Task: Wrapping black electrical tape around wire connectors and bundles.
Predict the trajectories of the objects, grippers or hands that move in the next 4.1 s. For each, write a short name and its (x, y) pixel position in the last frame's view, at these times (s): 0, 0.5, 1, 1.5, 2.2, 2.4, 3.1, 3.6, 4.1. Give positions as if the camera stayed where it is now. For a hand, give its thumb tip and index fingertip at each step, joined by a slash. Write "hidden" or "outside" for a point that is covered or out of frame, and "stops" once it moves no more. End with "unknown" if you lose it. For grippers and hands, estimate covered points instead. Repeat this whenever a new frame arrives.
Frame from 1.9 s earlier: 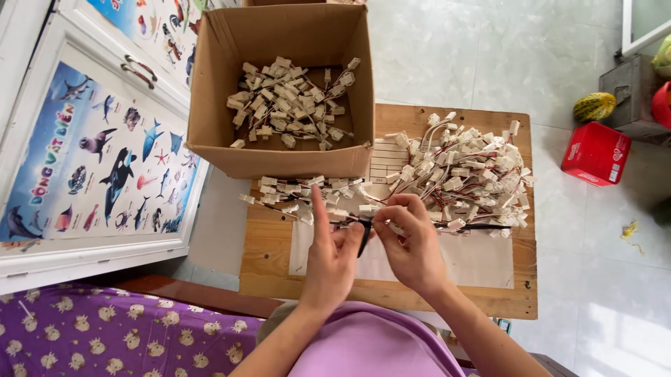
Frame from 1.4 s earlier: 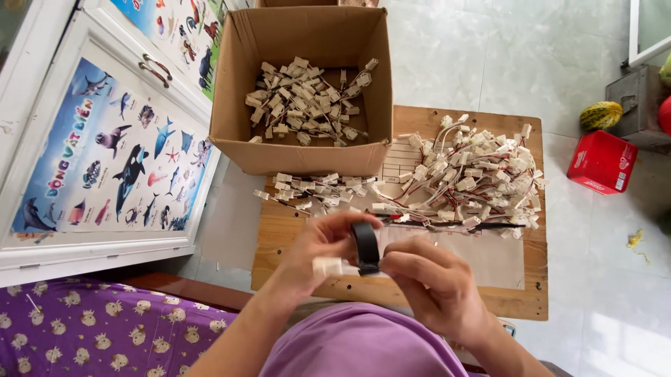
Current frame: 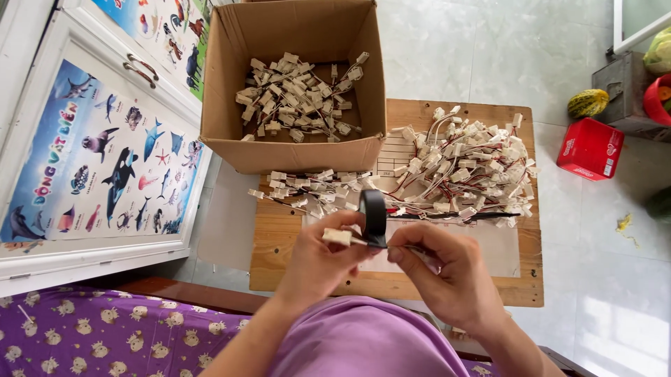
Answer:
black electrical tape roll: (373, 217) (404, 201) (372, 243) (362, 287) (342, 214) (343, 214) (247, 175) (272, 188) (411, 188)
short wire with white connectors: (372, 244) (393, 219) (372, 234) (372, 261) (372, 237) (369, 233) (290, 178) hidden hidden
short wire with white connectors: hidden hidden hidden hidden hidden hidden hidden (420, 185) (455, 182)
left hand: (375, 248)/(376, 240) (352, 241)/(366, 242) (372, 260)/(371, 229) (369, 260)/(374, 268) (374, 224)/(355, 206) (367, 224)/(348, 203) (274, 169)/(249, 161) (290, 186)/(274, 175) (448, 217)/(428, 188)
right hand: (396, 251)/(396, 245) (414, 233)/(410, 228) (382, 251)/(383, 242) (387, 263)/(378, 250) (376, 252)/(376, 244) (377, 250)/(368, 236) (394, 199)/(394, 200) (419, 193)/(416, 193) (469, 160)/(458, 164)

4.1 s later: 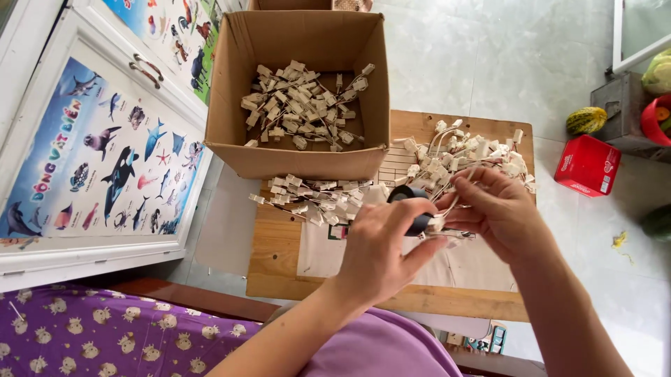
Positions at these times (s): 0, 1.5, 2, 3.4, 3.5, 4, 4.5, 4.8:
black electrical tape roll: (410, 209) (333, 226) (386, 239) (366, 247) (375, 249) (390, 250) (383, 259) (378, 235)
short wire with white connectors: (453, 203) (384, 223) (387, 226) (371, 273) (377, 274) (389, 248) (389, 257) (375, 248)
left hand: (445, 240)/(427, 211) (333, 235)/(333, 218) (388, 239)/(340, 191) (365, 231)/(369, 219) (383, 237)/(379, 220) (382, 293)/(395, 285) (382, 276)/(401, 236) (370, 261)/(361, 239)
right hand: (467, 180)/(456, 184) (392, 229)/(392, 226) (401, 232)/(393, 223) (390, 279)/(388, 273) (386, 277)/(382, 269) (408, 252)/(404, 254) (395, 256)/(396, 260) (388, 256)/(388, 258)

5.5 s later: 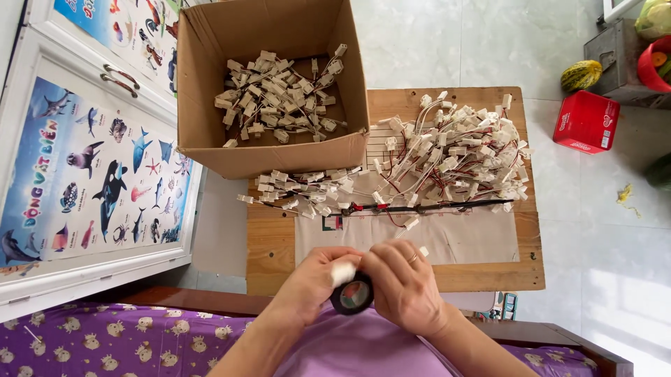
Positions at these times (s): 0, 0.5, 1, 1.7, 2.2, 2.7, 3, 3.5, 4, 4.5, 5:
black electrical tape roll: (352, 294) (340, 217) (298, 194) (256, 189) (344, 192) (314, 215) (374, 240) (375, 223) (372, 225) (371, 238) (399, 231)
short wire with white connectors: (356, 272) (366, 248) (334, 197) hidden hidden hidden hidden hidden hidden hidden hidden
short wire with white connectors: hidden hidden hidden (439, 165) (384, 208) (369, 213) (374, 210) (377, 203) (374, 204) (380, 220) (404, 241)
left hand: (360, 260)/(367, 264) (364, 225)/(351, 201) (333, 198)/(311, 181) (270, 184)/(252, 173) (375, 204)/(359, 177) (335, 220)/(321, 203) (379, 243)/(331, 189) (373, 206)/(327, 169) (363, 213)/(317, 181) (372, 218)/(368, 189) (381, 256)/(370, 205)
right hand: (373, 269)/(363, 254) (374, 259)/(370, 250) (372, 218)/(352, 195) (448, 174)/(446, 164) (391, 215)/(385, 211) (376, 219)/(376, 214) (388, 217)/(385, 210) (388, 212)/(383, 204) (382, 209)/(381, 201) (386, 240)/(381, 233) (393, 234)/(393, 225)

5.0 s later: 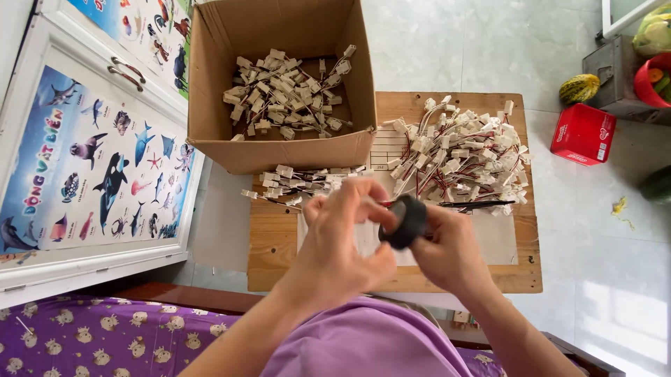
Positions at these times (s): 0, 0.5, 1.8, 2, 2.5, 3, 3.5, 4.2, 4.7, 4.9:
black electrical tape roll: (404, 222) (382, 221) (366, 291) (346, 247) (353, 200) (312, 180) (248, 168) (327, 202) (373, 225) (374, 222)
short wire with white connectors: (407, 236) (370, 243) (375, 268) (410, 230) (379, 229) (356, 199) hidden hidden hidden hidden
short wire with white connectors: hidden hidden hidden hidden hidden hidden (429, 166) (363, 202) (375, 204) (377, 203)
left hand: (385, 246)/(377, 195) (351, 207)/(368, 209) (376, 250)/(384, 258) (352, 226)/(354, 227) (376, 211)/(357, 186) (329, 175)/(309, 157) (273, 162)/(250, 156) (344, 202)/(329, 189) (373, 219)/(327, 176) (374, 213)/(329, 173)
right hand: (396, 229)/(396, 220) (388, 249)/(379, 239) (385, 259)/(384, 247) (410, 225)/(405, 221) (389, 243)/(382, 237) (409, 185)/(404, 195) (430, 162)/(439, 164) (372, 206)/(368, 202) (388, 208)/(385, 200) (387, 212)/(384, 202)

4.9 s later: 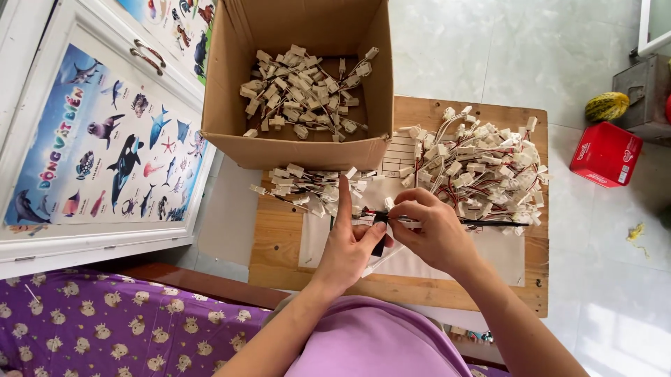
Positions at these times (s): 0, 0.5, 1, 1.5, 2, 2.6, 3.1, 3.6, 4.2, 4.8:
black electrical tape roll: (379, 235) (382, 230) (375, 234) (376, 237) (376, 237) (375, 238) (371, 234) (375, 235) (373, 240) (379, 248)
short wire with white connectors: (384, 216) (388, 212) (385, 215) (382, 221) (383, 221) (382, 219) (379, 217) (380, 217) (380, 218) (384, 233)
left hand: (380, 226)/(339, 180) (381, 201)/(348, 162) (362, 186)/(350, 199) (384, 253)/(382, 249) (380, 239)/(384, 241) (374, 233)/(383, 239) (375, 233)/(371, 249) (378, 227)/(379, 242) (375, 220)/(380, 231) (367, 211)/(372, 198)
right hand: (393, 226)/(391, 216) (390, 222)/(391, 214) (393, 224)/(395, 221) (393, 228)/(393, 220) (393, 227)/(392, 219) (392, 224)/(392, 218) (391, 225)/(391, 220) (388, 227)/(388, 218) (386, 233)/(385, 226) (393, 249)/(392, 243)

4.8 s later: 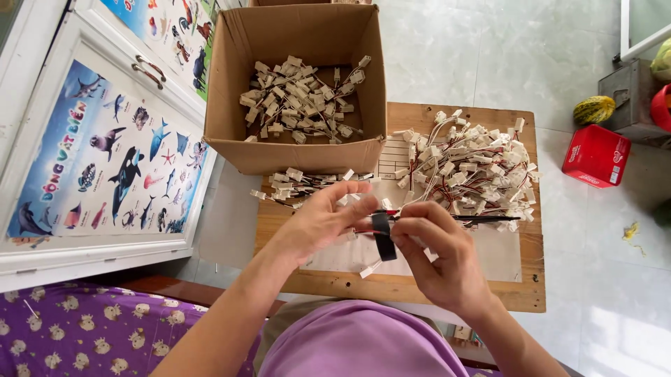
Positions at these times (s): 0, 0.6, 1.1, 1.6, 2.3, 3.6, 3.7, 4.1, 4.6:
black electrical tape roll: (384, 237) (400, 240) (388, 233) (380, 247) (370, 266) (354, 214) (350, 213) (261, 176) (349, 221)
short wire with white connectors: (388, 222) (408, 223) (381, 252) (384, 232) (379, 250) (385, 243) (384, 237) (298, 186) hidden
short wire with white connectors: (390, 257) (390, 257) (390, 257) (390, 257) (390, 257) (390, 257) (390, 257) (402, 249) (398, 241)
left hand: (370, 201)/(373, 190) (402, 267)/(389, 231) (366, 217)/(383, 214) (371, 241)/(356, 207) (382, 263)/(381, 226) (384, 221)/(367, 204) (373, 223)/(361, 198) (292, 179)/(266, 166) (375, 230)/(359, 206)
right hand: (398, 236)/(396, 230) (416, 234)/(412, 227) (400, 261)/(394, 257) (403, 241)/(399, 238) (385, 253)/(383, 245) (390, 257)/(388, 249) (392, 247)/(387, 242) (415, 231)/(430, 244) (390, 240)/(390, 240)

